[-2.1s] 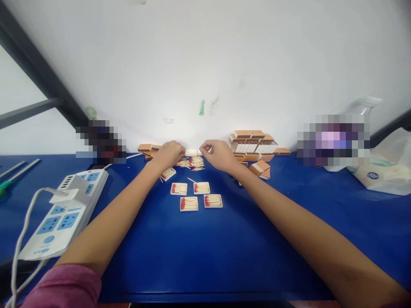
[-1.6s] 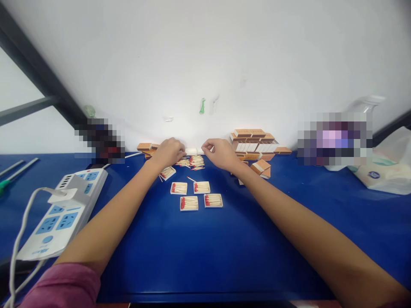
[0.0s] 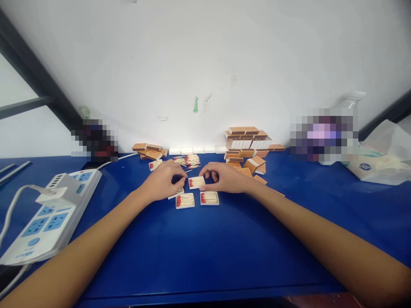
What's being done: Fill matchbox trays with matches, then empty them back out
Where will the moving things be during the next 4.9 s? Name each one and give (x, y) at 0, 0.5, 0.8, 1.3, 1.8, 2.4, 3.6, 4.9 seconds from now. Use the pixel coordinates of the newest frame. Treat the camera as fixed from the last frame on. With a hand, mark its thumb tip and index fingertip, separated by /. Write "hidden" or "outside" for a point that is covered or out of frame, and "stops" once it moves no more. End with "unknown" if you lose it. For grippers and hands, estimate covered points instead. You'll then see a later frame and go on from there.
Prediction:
white matchbox tray: (196, 182) (197, 182) (197, 181) (201, 178) (200, 177) (203, 175) (194, 165) (195, 157)
left hand: (185, 179)/(188, 181) (187, 180)/(188, 184) (186, 179)/(187, 180) (185, 180)/(186, 178) (187, 182)/(184, 177) (185, 173)/(182, 172) (190, 171)/(191, 169) (189, 161)/(188, 160)
right hand: (201, 190)/(201, 179) (201, 191)/(201, 180) (201, 190)/(202, 180) (205, 187)/(206, 179) (205, 183)/(206, 177) (208, 180)/(210, 175) (197, 169)/(199, 171) (201, 158)/(203, 165)

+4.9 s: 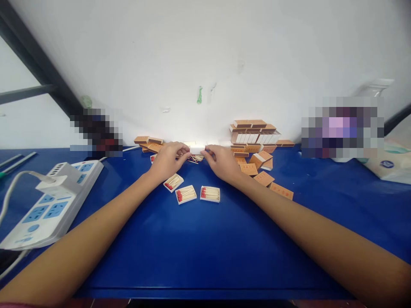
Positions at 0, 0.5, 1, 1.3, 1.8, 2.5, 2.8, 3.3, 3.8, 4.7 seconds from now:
white matchbox tray: (197, 151) (193, 150) (193, 152) (196, 155) (194, 151) (177, 138) (184, 135) (222, 138) (222, 140) (221, 143)
left hand: (190, 154)/(190, 153) (190, 154)/(187, 148) (190, 153)/(189, 155) (191, 151)/(183, 164) (191, 151)/(191, 155) (177, 147)/(175, 137) (181, 142)/(182, 135) (218, 145)/(217, 138) (218, 146)/(216, 137) (219, 137)/(212, 136)
right hand: (203, 151)/(205, 158) (199, 158)/(199, 156) (199, 156)/(200, 159) (201, 151)/(204, 161) (199, 154)/(199, 156) (199, 165)/(199, 163) (199, 162)/(200, 162) (199, 163)/(199, 165) (199, 163)/(200, 165) (207, 160)/(206, 163)

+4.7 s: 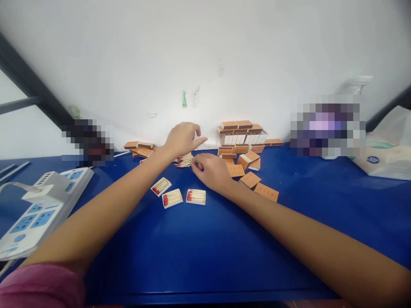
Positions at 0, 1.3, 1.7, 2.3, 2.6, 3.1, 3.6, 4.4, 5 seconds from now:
white matchbox tray: (196, 197) (180, 144) (177, 152) (180, 162) (177, 158) (176, 155) (162, 143) (167, 154) (167, 154)
left hand: (205, 140)/(199, 139) (179, 151)/(179, 143) (177, 158)/(176, 151) (174, 159)/(178, 157) (173, 156)/(178, 160) (172, 152)/(175, 155) (164, 154)/(160, 150) (163, 161)/(164, 150) (164, 161)/(165, 151)
right hand: (195, 163)/(194, 167) (176, 150)/(181, 145) (181, 151)/(182, 151) (182, 162)/(188, 172) (180, 158)/(189, 169) (181, 155)/(186, 165) (177, 169)/(181, 169) (188, 166)/(187, 168) (183, 165)/(185, 166)

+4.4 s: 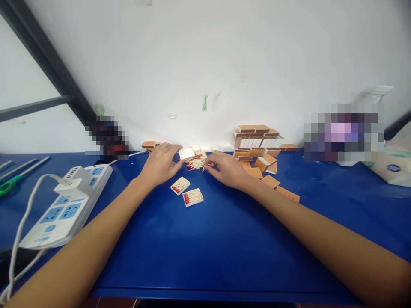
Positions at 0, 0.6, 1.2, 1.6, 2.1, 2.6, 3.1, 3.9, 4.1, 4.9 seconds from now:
white matchbox tray: (186, 153) (187, 154) (187, 150) (206, 146) (211, 145) stops
white matchbox tray: (193, 198) (193, 198) (193, 198) (193, 198) (193, 198) (193, 198) (193, 198) (200, 177) (199, 170) (198, 166)
left hand: (182, 160)/(183, 149) (183, 160)/(184, 150) (183, 156)/(185, 148) (203, 150)/(204, 145) (209, 147)/(208, 142) (204, 142)/(206, 141) (185, 173)/(170, 175) (199, 186)/(196, 177) (196, 173)/(192, 175) (192, 168)/(189, 168)
right hand: (206, 166)/(205, 168) (200, 165)/(202, 166) (195, 167)/(196, 169) (205, 165)/(206, 167) (204, 166)/(204, 169) (210, 159)/(210, 161) (201, 173)/(200, 173) (204, 178)/(206, 177) (204, 165)/(210, 174) (201, 166)/(205, 164)

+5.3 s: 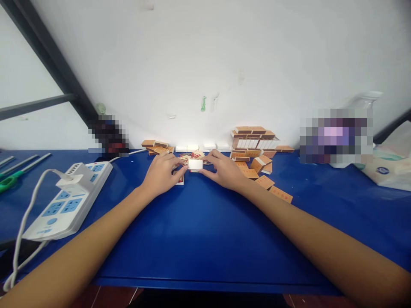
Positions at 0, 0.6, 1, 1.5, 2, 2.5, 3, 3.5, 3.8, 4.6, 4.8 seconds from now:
white matchbox tray: (195, 164) (192, 164) (195, 163) (196, 141) (196, 143) (197, 145) hidden hidden hidden (183, 147) (183, 147)
white matchbox tray: (180, 179) (180, 179) (180, 179) (180, 179) (180, 179) (180, 179) (180, 179) (180, 179) (180, 179) (181, 175) (188, 172)
left hand: (188, 168)/(185, 166) (189, 165)/(191, 157) (193, 163)/(196, 161) (200, 145)/(196, 139) (198, 147)/(197, 146) (200, 147)/(199, 145) (196, 149)/(193, 152) (197, 147)/(192, 155) (195, 149)/(189, 153) (183, 183)/(179, 183) (187, 180)/(184, 180)
right hand: (201, 170)/(201, 161) (197, 170)/(197, 159) (200, 166)/(197, 161) (206, 163)/(203, 163) (204, 165)/(201, 166) (203, 165)/(201, 166) (204, 165)/(201, 167) (203, 166)/(201, 167) (204, 166)/(201, 167) (200, 167)/(198, 170) (197, 155)/(197, 163)

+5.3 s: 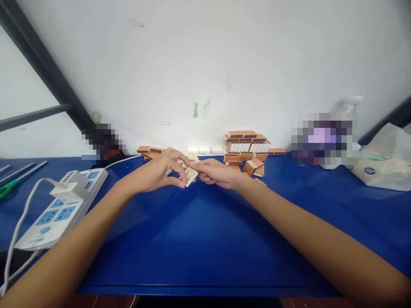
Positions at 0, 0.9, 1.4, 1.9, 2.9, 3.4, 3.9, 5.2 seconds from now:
white matchbox tray: (189, 175) (203, 164) (202, 165) (202, 167) (201, 163) (190, 158) (185, 146) (185, 149)
left hand: (188, 185)/(187, 185) (200, 163)/(200, 163) (199, 167)/(199, 165) (199, 172)/(200, 169) (199, 162)/(198, 162) (189, 155)/(188, 155) (183, 141)/(179, 145) (188, 156)/(185, 152)
right hand: (188, 164)/(195, 174) (207, 163)/(207, 166) (207, 167)/(207, 165) (209, 169)/(208, 167) (208, 162)/(210, 156) (203, 176)/(208, 175) (201, 173)/(205, 171) (198, 174)/(200, 174)

